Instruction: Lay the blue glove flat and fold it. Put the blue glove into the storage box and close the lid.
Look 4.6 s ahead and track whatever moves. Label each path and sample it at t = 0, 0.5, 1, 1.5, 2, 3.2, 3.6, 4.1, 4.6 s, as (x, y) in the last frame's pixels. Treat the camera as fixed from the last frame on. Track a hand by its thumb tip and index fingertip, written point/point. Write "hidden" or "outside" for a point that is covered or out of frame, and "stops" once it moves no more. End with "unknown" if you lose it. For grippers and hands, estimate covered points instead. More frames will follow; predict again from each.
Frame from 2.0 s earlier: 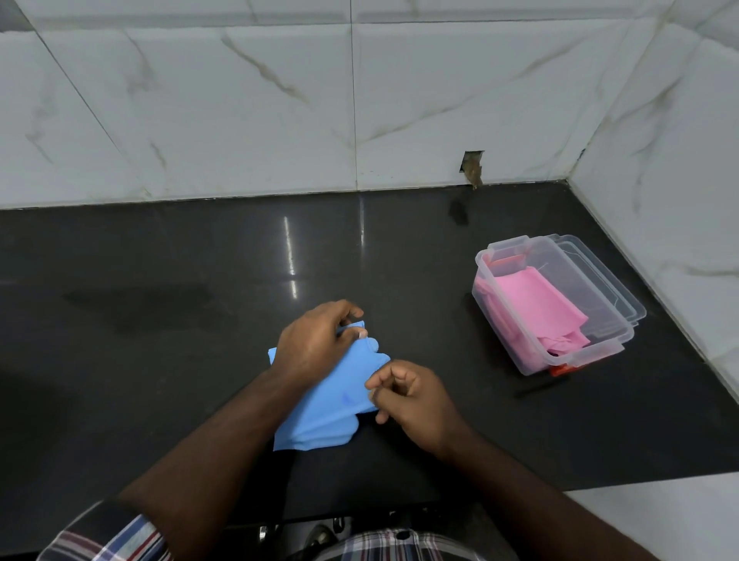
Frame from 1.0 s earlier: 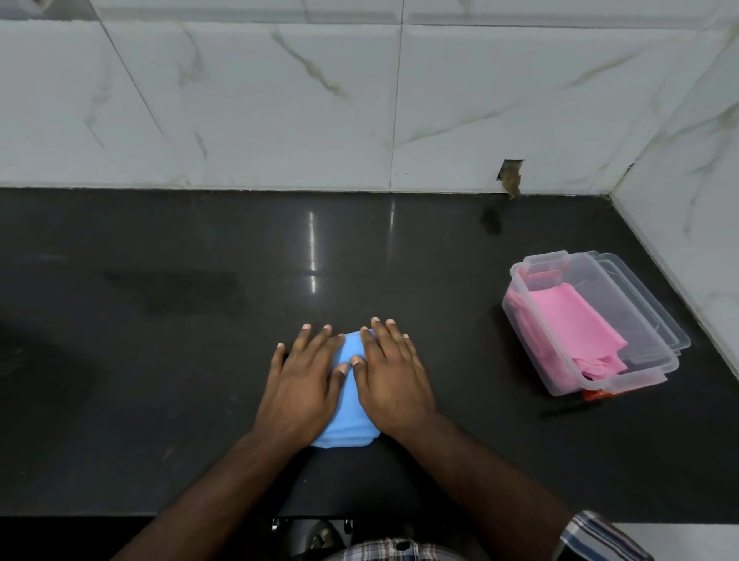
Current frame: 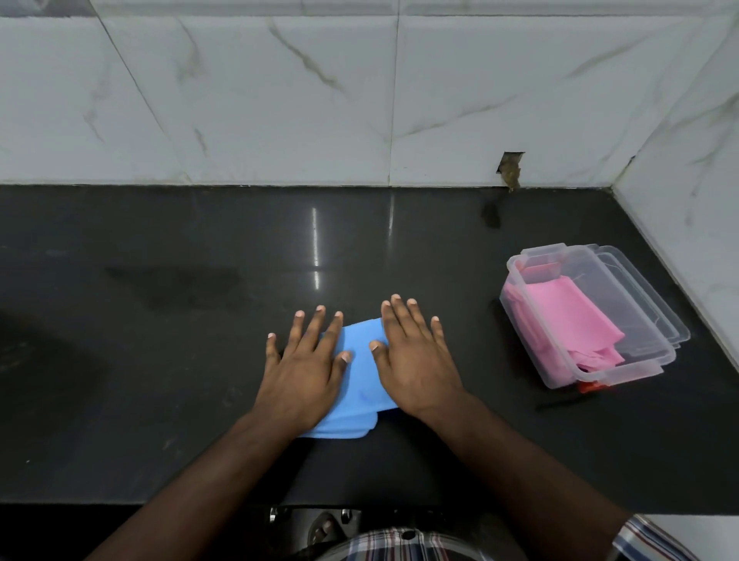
blue rubber glove: (358, 376) (344, 370) (344, 370) (344, 370) (344, 372) (357, 324) (401, 309) (453, 307) (470, 288)
clear storage box with red clips: (581, 317) (581, 317) (560, 320) (477, 310) (483, 315) stops
left hand: (345, 350)/(336, 310) (510, 311)/(497, 268) (540, 290)/(516, 251) (445, 273)/(425, 241) (307, 323)/(287, 316) (322, 260)/(336, 266) (374, 258)/(395, 259) (422, 266)/(432, 281) (439, 277)/(438, 277)
right hand: (377, 337)/(387, 298) (520, 309)/(535, 262) (580, 291)/(597, 266) (480, 287)/(495, 249) (311, 404)/(310, 388) (378, 329)/(373, 280) (436, 267)/(428, 240) (487, 291)/(489, 257) (501, 277)/(504, 238)

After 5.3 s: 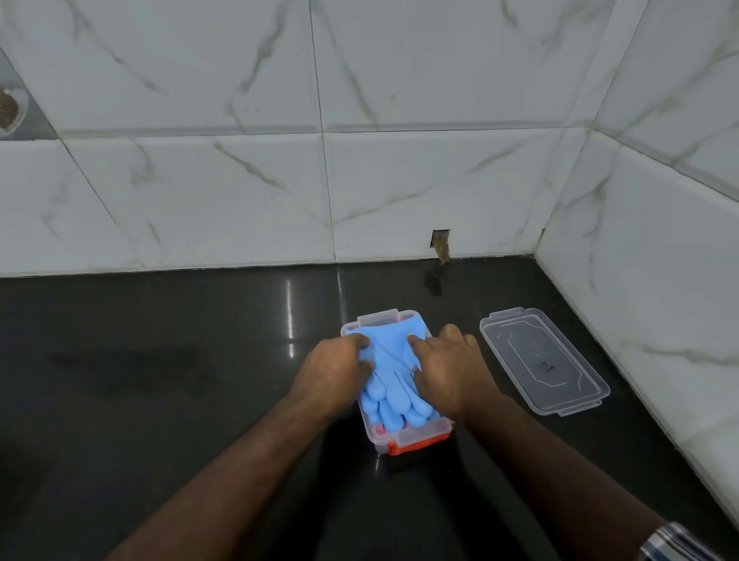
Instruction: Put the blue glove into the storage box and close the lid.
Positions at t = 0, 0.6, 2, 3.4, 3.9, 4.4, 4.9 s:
blue rubber glove: (393, 370) (399, 377) (395, 378) (359, 390) stops
clear storage box with red clips: (396, 384) (396, 384) (393, 388) (352, 398) stops
clear plastic lid: (543, 361) (543, 361) (543, 361) (543, 361) (543, 361) (521, 358) (460, 313)
left hand: (368, 359)/(366, 338) (372, 356)/(370, 341) (401, 419)/(384, 381) (381, 385)/(385, 352) (487, 398)/(495, 368) (495, 396)/(496, 357) (459, 318)/(465, 305)
right hand: (416, 363)/(410, 336) (410, 364)/(405, 332) (397, 420)/(400, 378) (400, 349)/(391, 332) (506, 391)/(505, 393) (508, 400)/(511, 401) (498, 331)/(491, 315)

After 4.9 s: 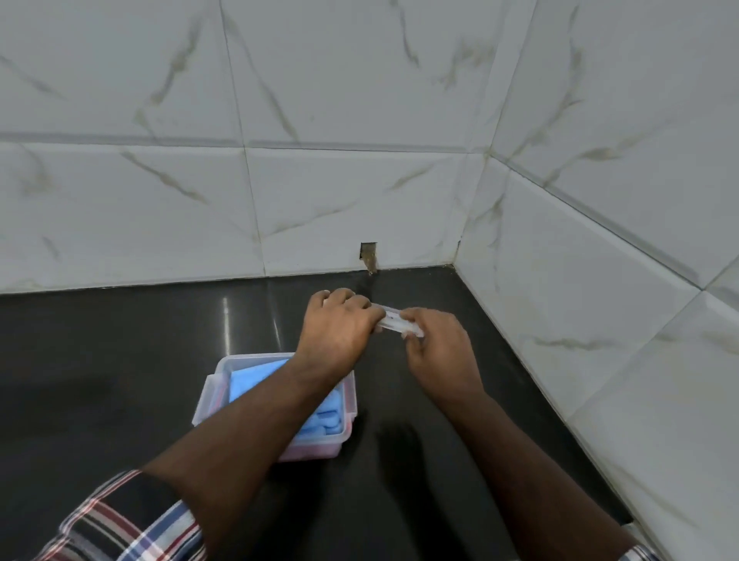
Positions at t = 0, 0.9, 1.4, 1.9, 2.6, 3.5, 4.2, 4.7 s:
clear storage box with red clips: (277, 407) (277, 407) (277, 407) (277, 407) (277, 407) (273, 411) (270, 399) (263, 361)
clear plastic lid: (381, 318) (259, 330) (273, 391) (280, 394) (285, 397) (279, 401) (274, 391) (266, 354)
left hand: (377, 322)/(383, 311) (166, 299)/(186, 296) (196, 365)/(205, 381) (207, 366)/(211, 389) (214, 380)/(218, 371) (268, 398)/(259, 377) (248, 445)/(266, 421) (249, 403)/(254, 386)
right hand: (410, 332)/(404, 318) (326, 294)/(322, 281) (331, 351)/(329, 359) (344, 359)/(339, 352) (346, 358)/(346, 343) (287, 387)/(293, 363) (288, 432)/(283, 412) (279, 391)/(274, 374)

